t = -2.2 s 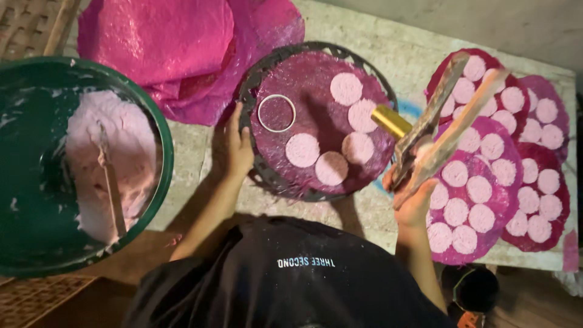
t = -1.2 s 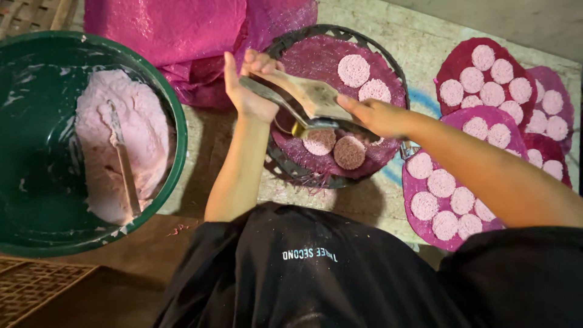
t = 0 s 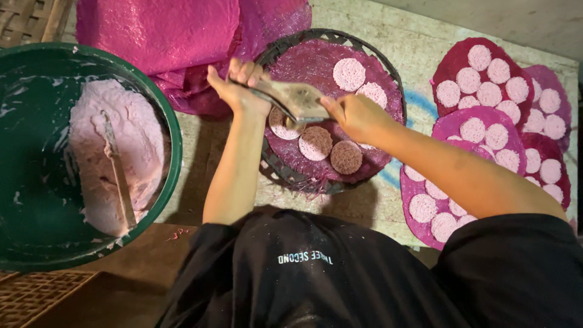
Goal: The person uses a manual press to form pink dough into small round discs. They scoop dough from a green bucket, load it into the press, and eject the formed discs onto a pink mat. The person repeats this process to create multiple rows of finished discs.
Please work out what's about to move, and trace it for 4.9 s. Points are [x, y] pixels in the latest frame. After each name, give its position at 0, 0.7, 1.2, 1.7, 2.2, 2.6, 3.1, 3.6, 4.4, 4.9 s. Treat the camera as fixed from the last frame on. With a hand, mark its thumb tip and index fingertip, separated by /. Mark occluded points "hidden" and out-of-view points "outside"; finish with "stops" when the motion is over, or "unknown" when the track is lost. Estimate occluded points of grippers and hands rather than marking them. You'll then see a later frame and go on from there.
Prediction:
wooden dough press with brass barrel: [293, 100] [299, 84] [342, 72] [372, 87] [373, 93] [399, 104] [420, 142] [299, 290] outside outside
white ring mold: [286, 123] [286, 123] [286, 113] [283, 117] [282, 120] [301, 111] [337, 105] [320, 106] stops
wooden spatula: [118, 173] [118, 173] [118, 173] [118, 173] [118, 173] [118, 173] [118, 173] [88, 170] [37, 165] [20, 131]
left hand: [205, 65]/[233, 77] [252, 74]/[275, 81] [265, 120]/[276, 104] [267, 129]/[277, 107] [286, 142]/[283, 89] [303, 137]/[303, 83] [365, 165]/[390, 121] [305, 247]/[310, 233] outside outside
right hand: [320, 102]/[333, 124] [334, 92]/[340, 116] [372, 96]/[355, 117] [392, 124]/[364, 135] [391, 133]/[365, 141] [413, 146]/[383, 148] [423, 181]/[392, 187] [333, 319]/[326, 263] outside [93, 157]/[93, 149]

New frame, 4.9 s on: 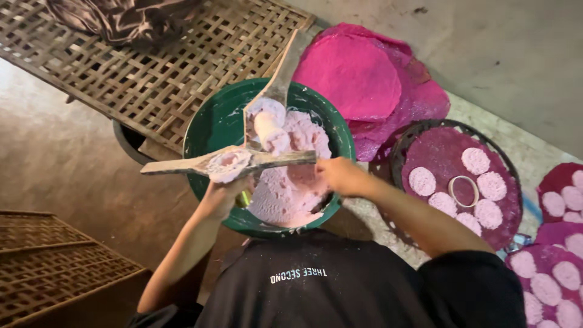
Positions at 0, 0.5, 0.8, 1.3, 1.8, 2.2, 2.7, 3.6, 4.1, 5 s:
wooden dough press with brass barrel: [241, 157] [240, 163] [244, 151] [270, 125] [280, 126] [278, 121] [257, 114] [281, 95] [288, 110] [270, 106]
wooden spatula: [324, 144] [324, 123] [321, 114] [308, 112] [310, 122] [333, 145] [312, 127] [318, 109] [324, 115] [283, 86]
left hand: [251, 181]/[248, 163] [244, 190]/[249, 166] [257, 173]/[255, 152] [294, 144]/[289, 137] [297, 149]/[294, 136] [277, 124]/[273, 84] [275, 125]/[260, 93] [288, 98]/[286, 67] [290, 114]/[296, 94] [289, 121]/[274, 88]
right hand: [318, 174]/[315, 170] [368, 132]/[351, 112] [364, 127]/[348, 105] [334, 145]/[331, 125] [331, 144]/[328, 122] [366, 156]/[352, 141] [375, 150]/[360, 131] [338, 148]/[333, 133] [353, 135]/[344, 130] [345, 136]/[321, 91]

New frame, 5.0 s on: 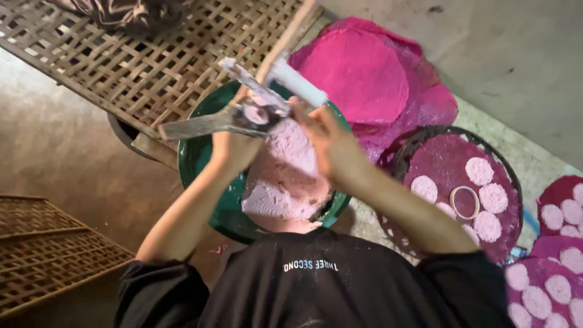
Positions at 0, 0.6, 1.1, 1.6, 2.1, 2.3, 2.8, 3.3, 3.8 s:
wooden dough press with brass barrel: [251, 111] [256, 125] [255, 111] [263, 114] [258, 111] [275, 123] [227, 118] [349, 193] [437, 212]
wooden spatula: [260, 91] [264, 107] [299, 126] [297, 134] [307, 141] [313, 146] [320, 150] [326, 154] [333, 158]
left hand: [269, 126]/[254, 93] [274, 139]/[261, 105] [265, 123]/[247, 84] [268, 117]/[266, 98] [263, 116]/[261, 94] [265, 121]/[268, 93] [243, 142]/[240, 123] [348, 200]/[351, 186] [437, 236]/[443, 220]
right hand: [320, 143]/[293, 98] [298, 157]/[292, 137] [324, 161]/[317, 137] [317, 164]/[314, 143] [333, 167]/[323, 151] [328, 162]/[318, 151] [321, 178]/[314, 141] [388, 216]/[387, 192] [493, 251]/[438, 239]

